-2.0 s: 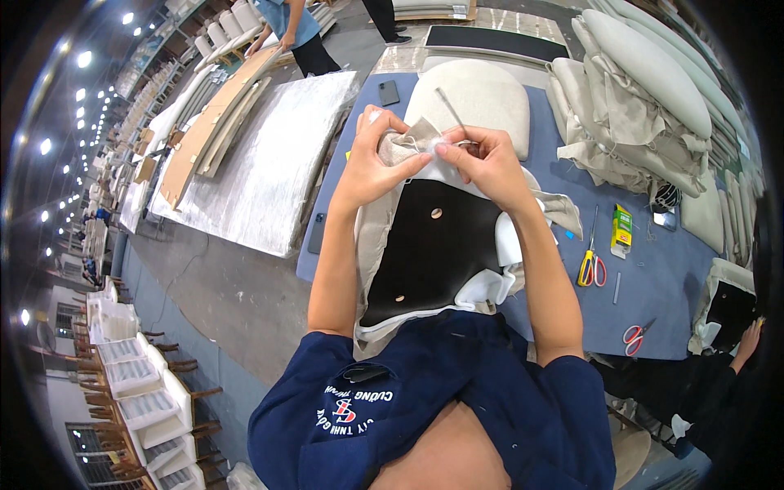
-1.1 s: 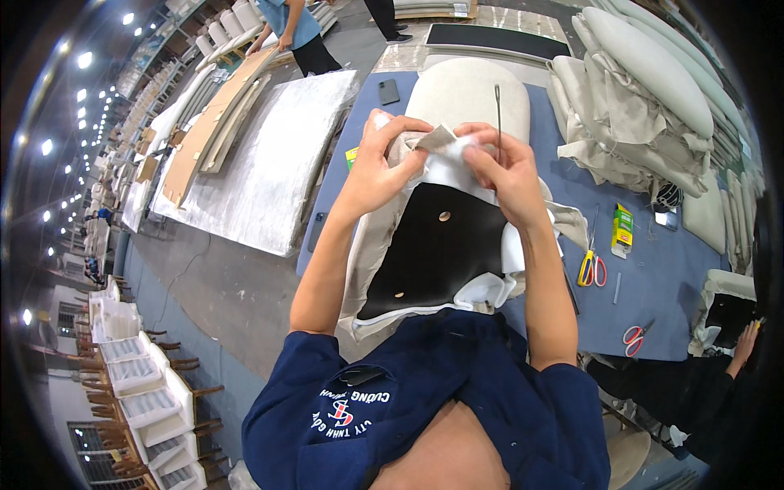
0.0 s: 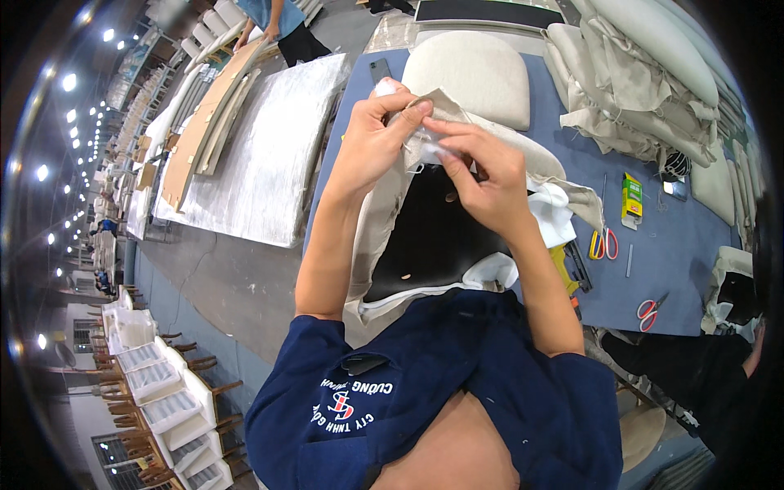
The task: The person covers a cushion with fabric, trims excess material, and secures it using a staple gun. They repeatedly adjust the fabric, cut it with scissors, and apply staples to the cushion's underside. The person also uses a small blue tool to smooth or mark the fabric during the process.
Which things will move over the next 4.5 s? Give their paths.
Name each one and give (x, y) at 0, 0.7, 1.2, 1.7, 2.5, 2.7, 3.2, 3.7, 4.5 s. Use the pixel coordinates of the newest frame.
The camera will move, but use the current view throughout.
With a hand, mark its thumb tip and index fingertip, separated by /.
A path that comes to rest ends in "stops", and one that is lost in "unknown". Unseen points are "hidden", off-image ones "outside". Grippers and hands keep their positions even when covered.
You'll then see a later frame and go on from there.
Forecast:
beige fabric-covered cushion with black underside: (441, 216) (439, 210) (437, 207) (443, 215) (447, 223) (449, 224) (443, 229) (444, 222) (451, 230)
thin metal stuffing needle: (453, 152) (467, 110) (479, 106) (463, 166) (470, 167) (471, 164) (460, 167) (451, 189) (475, 164)
wad of white fiber stuffing: (385, 88) (377, 86) (372, 89) (383, 96) (391, 102) (391, 102) (382, 105) (368, 131) (397, 105)
small tuft of white fiber stuffing: (425, 135) (436, 123) (434, 119) (451, 130) hidden hidden hidden hidden hidden
left hand: (426, 107)/(430, 118) (418, 95)/(423, 108) (424, 115)/(421, 113) (438, 128)/(431, 122) (445, 129)/(440, 129) (444, 128)/(443, 124) (443, 130)/(439, 123) (428, 167)/(425, 155) (453, 145)/(452, 139)
right hand: (443, 155)/(440, 148) (443, 129)/(441, 129) (467, 139)/(463, 136) (471, 199)/(470, 200) (475, 194)/(479, 197) (474, 190)/(480, 194) (464, 193)/(472, 195) (451, 213)/(455, 203) (475, 184)/(482, 191)

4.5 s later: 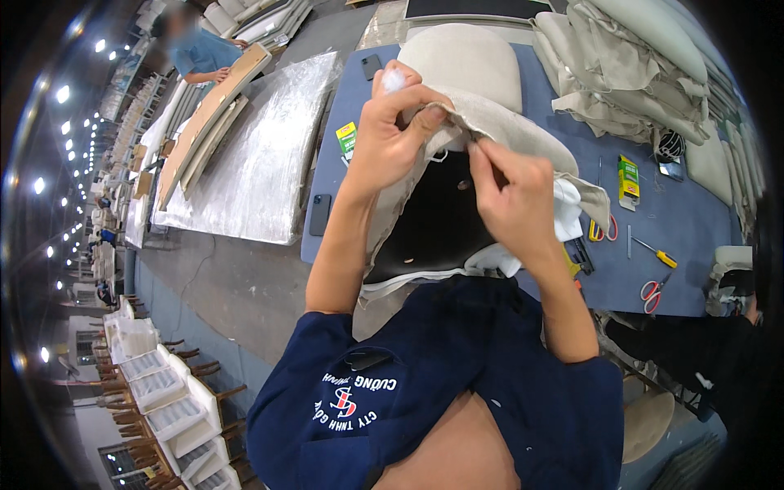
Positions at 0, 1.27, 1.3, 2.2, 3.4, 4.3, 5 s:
beige fabric-covered cushion with black underside: (451, 202) (525, 215) (526, 214) (467, 179) (452, 174) (463, 175) (473, 182)
wad of white fiber stuffing: (393, 81) (555, 141) (556, 140) (439, 131) (454, 113) (469, 111) (480, 118)
left hand: (450, 117)/(448, 113) (570, 240)/(600, 189) (571, 240)/(601, 189) (492, 220)/(505, 160) (489, 201)/(507, 149) (505, 204)/(522, 147) (514, 215)/(533, 158)
right hand: (473, 155)/(480, 163) (600, 246)/(604, 231) (600, 246)/(605, 230) (529, 212)/(525, 192) (535, 192)/(536, 185) (553, 191)/(556, 182) (559, 198)/(557, 182)

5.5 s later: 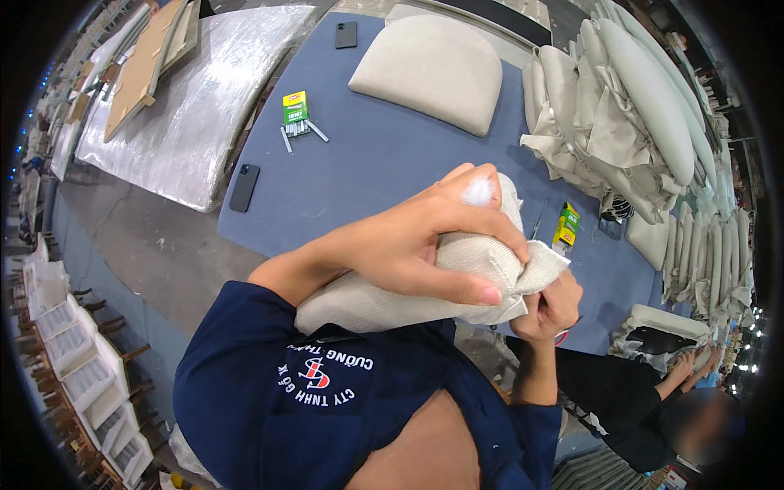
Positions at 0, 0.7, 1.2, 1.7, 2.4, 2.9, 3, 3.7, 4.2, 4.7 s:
beige fabric-covered cushion with black underside: (450, 260) (437, 247) (437, 253) (429, 264) (442, 268) (443, 265) (444, 264) (438, 265) (428, 253) (424, 235)
thin metal stuffing needle: hidden hidden hidden hidden hidden hidden hidden hidden (543, 278) (527, 261)
wad of white fiber stuffing: (478, 192) (456, 162) (462, 177) (463, 191) (477, 200) (471, 196) (472, 195) (469, 194) (459, 176) (467, 165)
left hand: (481, 312)/(515, 260) (478, 286)/(507, 227) (473, 298)/(507, 236) (460, 318)/(502, 258) (477, 324)/(516, 267) (475, 320)/(513, 262) (475, 320)/(512, 261) (474, 316)/(508, 264) (449, 303)/(495, 245) (438, 289)/(484, 236)
right hand: (519, 275)/(519, 259) (521, 274)/(521, 272) (512, 288)/(513, 285) (501, 285)/(507, 283) (509, 284)/(521, 275) (502, 275)/(506, 261) (501, 274)/(505, 260) (491, 282)/(495, 264) (536, 285)/(526, 289) (526, 273)/(510, 277)

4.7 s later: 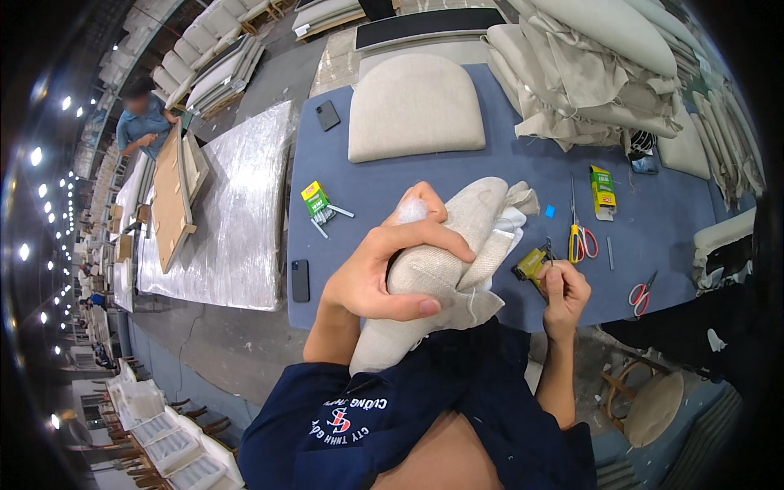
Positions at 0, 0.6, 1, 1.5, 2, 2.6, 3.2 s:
thin metal stuffing needle: (550, 254) (536, 285) (531, 303) (461, 225) (360, 132) (380, 141) hidden
wad of white fiber stuffing: (412, 211) (402, 218) (405, 223) (383, 215) (359, 180) (359, 160) (351, 168)
left hand: (430, 325)/(457, 263) (429, 326)/(454, 265) (436, 322)/(462, 263) (393, 242)/(391, 153) (366, 195)/(318, 131) (348, 181)/(358, 172) (319, 186)/(324, 188)
right hand: (552, 266)/(541, 276) (492, 277)/(485, 274) (495, 301)/(493, 297) (530, 285)/(527, 265) (355, 171)/(350, 153) (358, 163)/(358, 150) (425, 96)/(424, 92)

